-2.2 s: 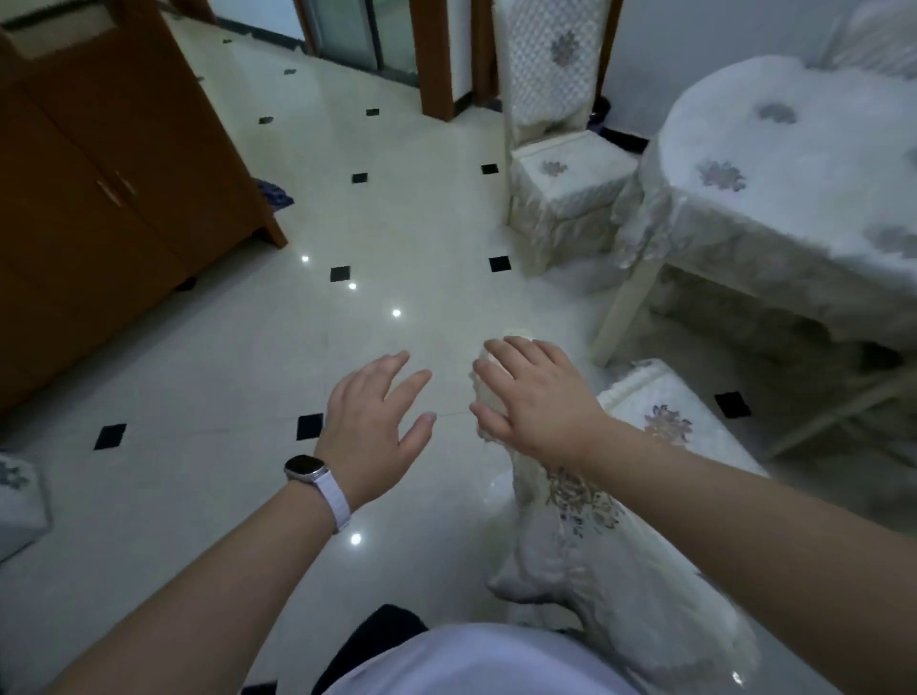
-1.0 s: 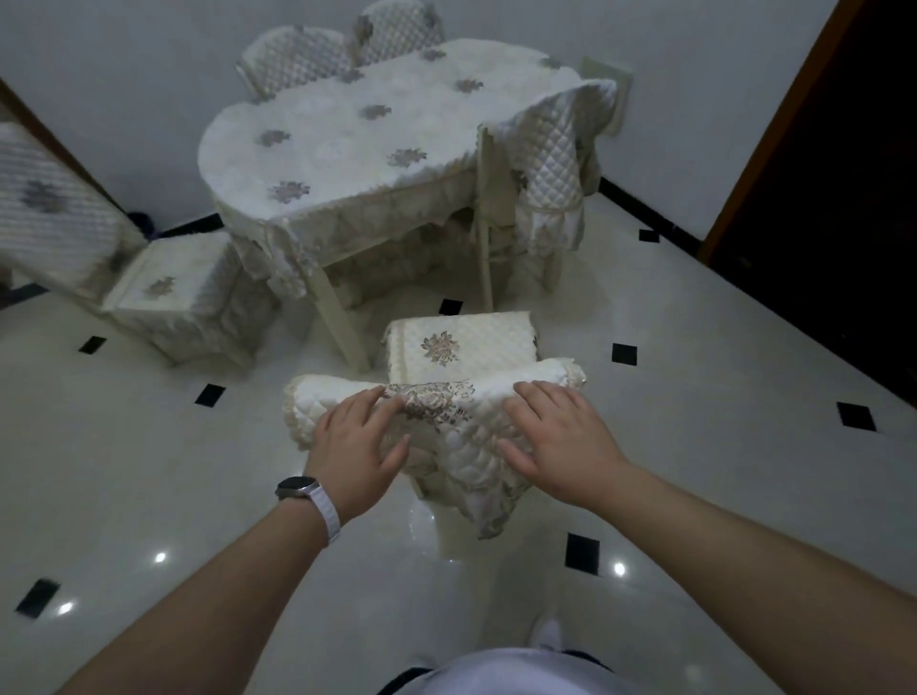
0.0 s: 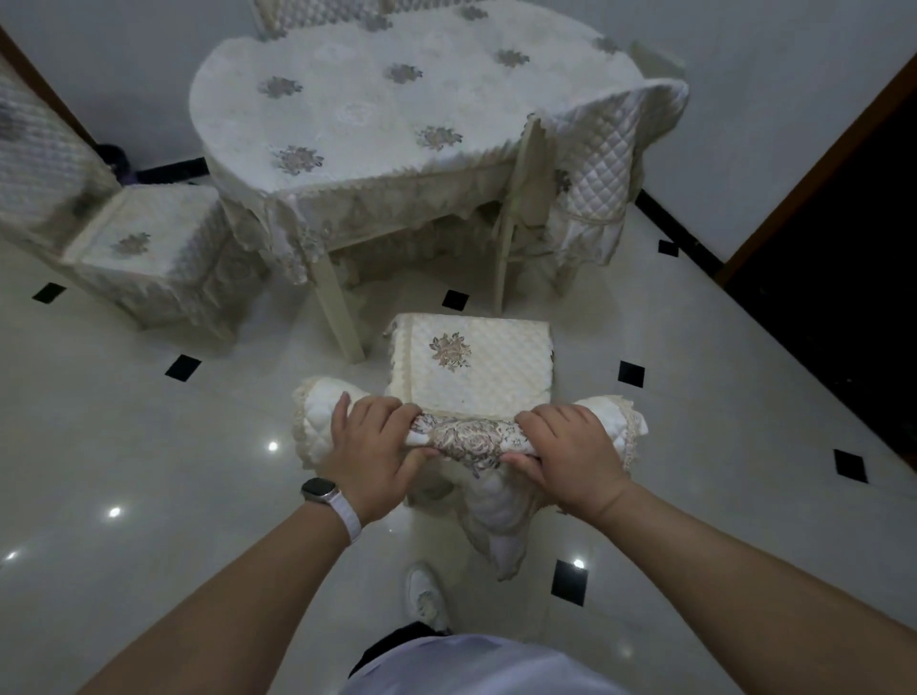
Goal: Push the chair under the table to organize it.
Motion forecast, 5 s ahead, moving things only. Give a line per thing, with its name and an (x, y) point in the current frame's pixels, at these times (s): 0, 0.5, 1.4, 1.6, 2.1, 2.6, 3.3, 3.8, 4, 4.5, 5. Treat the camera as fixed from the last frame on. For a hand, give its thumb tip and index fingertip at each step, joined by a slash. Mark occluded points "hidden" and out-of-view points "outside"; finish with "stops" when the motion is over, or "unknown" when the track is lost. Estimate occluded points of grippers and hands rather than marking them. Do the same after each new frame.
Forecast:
dining chair with quilted cream cover: (470, 430) (475, 355) (505, 273) (509, 263) (514, 242) (487, 234) (497, 227) (457, 220) (456, 230) (444, 217) (442, 207)
left hand: (427, 443)/(413, 417) (450, 299)/(432, 290) (483, 167)/(484, 196) (514, 182)/(494, 200) (520, 163)/(491, 179) (470, 158)/(447, 165) (488, 159)/(465, 164) (435, 158)/(419, 159) (434, 170)/(420, 173) (416, 158)/(406, 164) (418, 151)/(408, 148)
right hand: (501, 441)/(526, 427) (517, 301)/(539, 284) (561, 190)/(568, 187) (571, 176)/(576, 173) (573, 146)/(576, 149) (541, 144)/(547, 145) (551, 135)/(555, 134) (503, 131)/(512, 137) (498, 149)/(505, 152) (477, 147)/(487, 145) (477, 135)/(483, 129)

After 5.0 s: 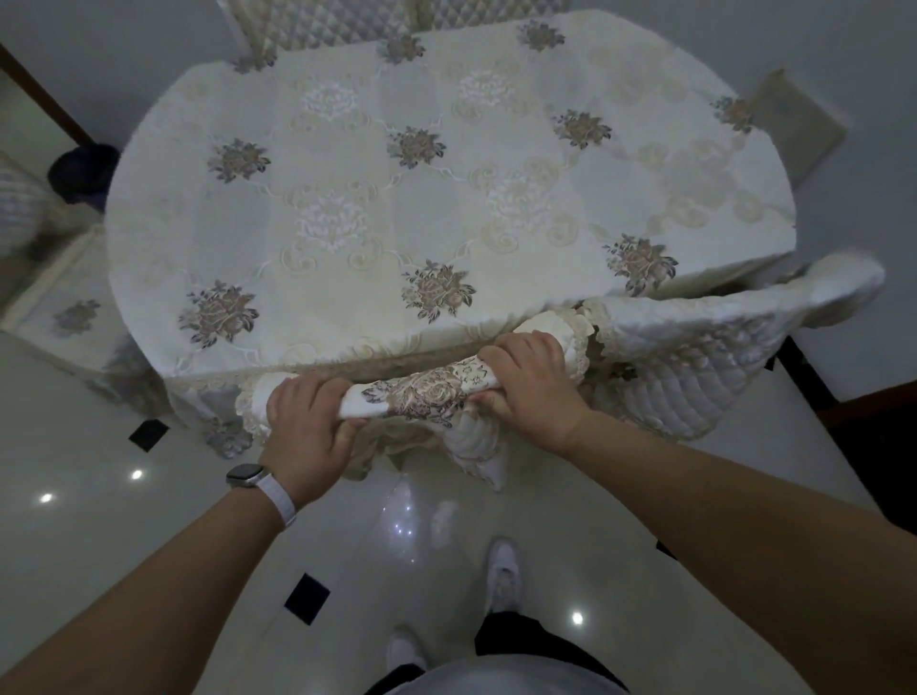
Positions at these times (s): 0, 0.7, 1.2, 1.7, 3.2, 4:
dining chair with quilted cream cover: (423, 408) (413, 406) (419, 403) (401, 405) stops
left hand: (356, 416)/(347, 391) (349, 413)/(340, 382) (352, 421)/(341, 386) (508, 456)/(503, 410) (745, 317)/(711, 300) (742, 321)/(709, 308)
right hand: (468, 388)/(487, 358) (461, 387)/(475, 362) (473, 396)/(476, 348) (608, 442)/(610, 397) (808, 311)/(792, 282) (803, 313)/(789, 294)

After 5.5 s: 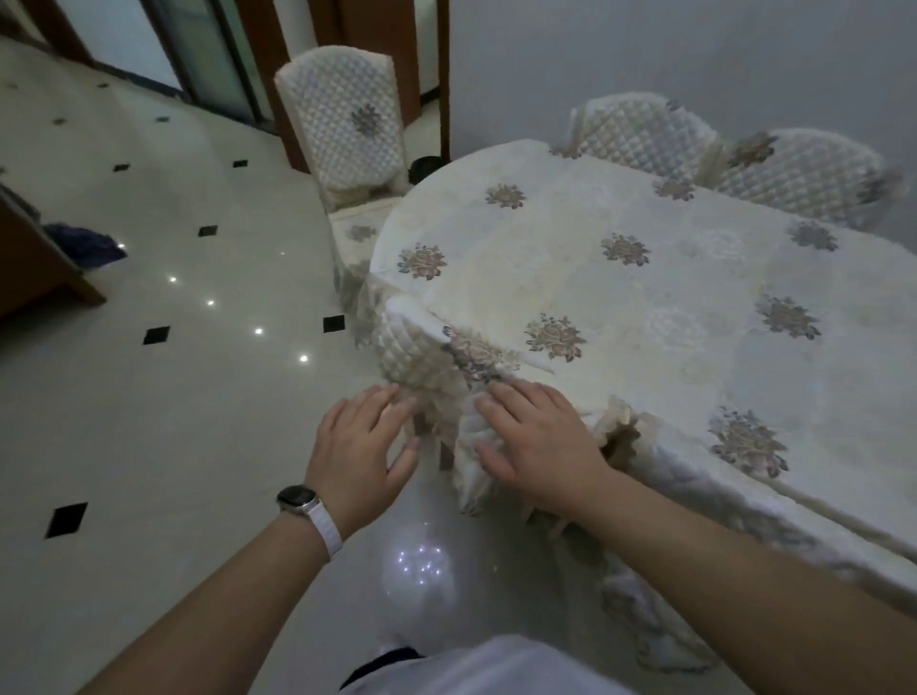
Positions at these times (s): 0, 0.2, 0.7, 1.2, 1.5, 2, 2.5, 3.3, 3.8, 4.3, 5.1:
left hand: (411, 441)/(406, 408) (282, 427)/(279, 396) (129, 403)/(128, 379) (89, 256)/(83, 247) (67, 202)/(63, 196) (41, 151)/(44, 150) (75, 117)/(77, 112) (156, 57)/(159, 56) (175, 33)/(182, 33) (227, 19)/(235, 20) (320, 8)/(330, 10)
right hand: (483, 439)/(487, 407) (345, 418)/(358, 385) (173, 366)/(176, 338) (144, 241)/(146, 228) (126, 190)/(129, 180) (90, 139)/(97, 131) (109, 106)/(120, 103) (185, 55)/(195, 56) (190, 21)/(203, 24) (241, 20)/(254, 22) (325, 16)/(337, 21)

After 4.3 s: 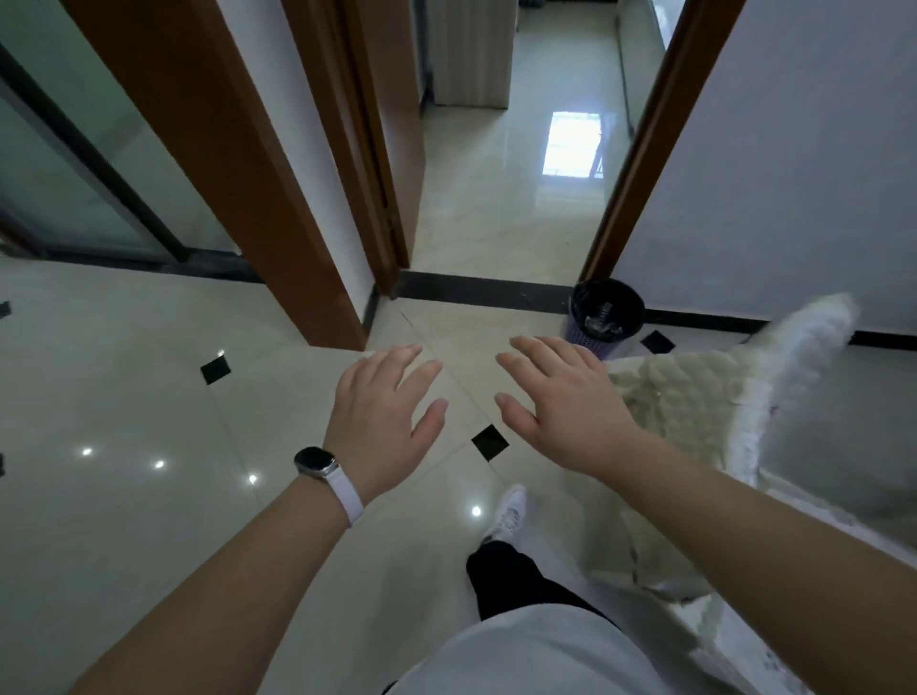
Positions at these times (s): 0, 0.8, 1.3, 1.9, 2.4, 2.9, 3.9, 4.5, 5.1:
dining chair with quilted cream cover: (731, 451) (731, 451) (731, 451) (731, 451) (731, 451) (716, 504) (876, 622) outside outside
left hand: (438, 399)/(431, 366) (596, 201)/(603, 190) (653, 233)/(681, 229) (732, 324)/(762, 334) (767, 345)/(794, 355) (810, 359)/(824, 375) outside outside outside
right hand: (502, 396)/(506, 360) (635, 228)/(648, 222) (674, 263)/(705, 276) (708, 402)/(746, 431) (723, 400)/(752, 436) (794, 391)/(792, 445) outside outside outside

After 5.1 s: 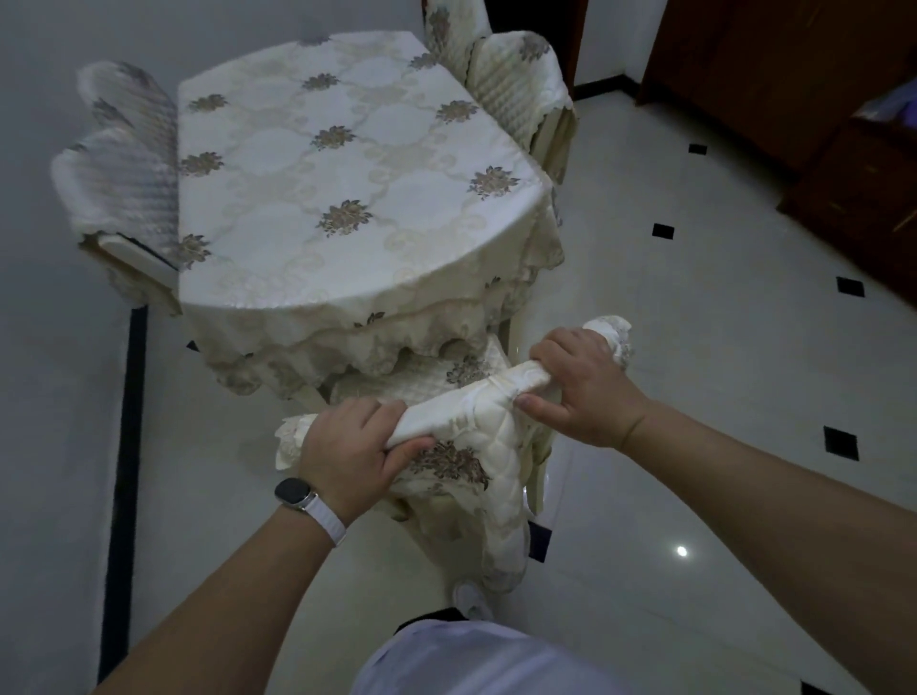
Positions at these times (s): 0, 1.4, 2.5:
dining chair with quilted cream cover: (458, 437) (488, 374) (457, 409)
left hand: (428, 428)/(396, 413) (472, 352)/(434, 358) (428, 409)/(402, 400)
right hand: (517, 391)/(537, 368) (539, 312)/(541, 295) (499, 373)/(507, 354)

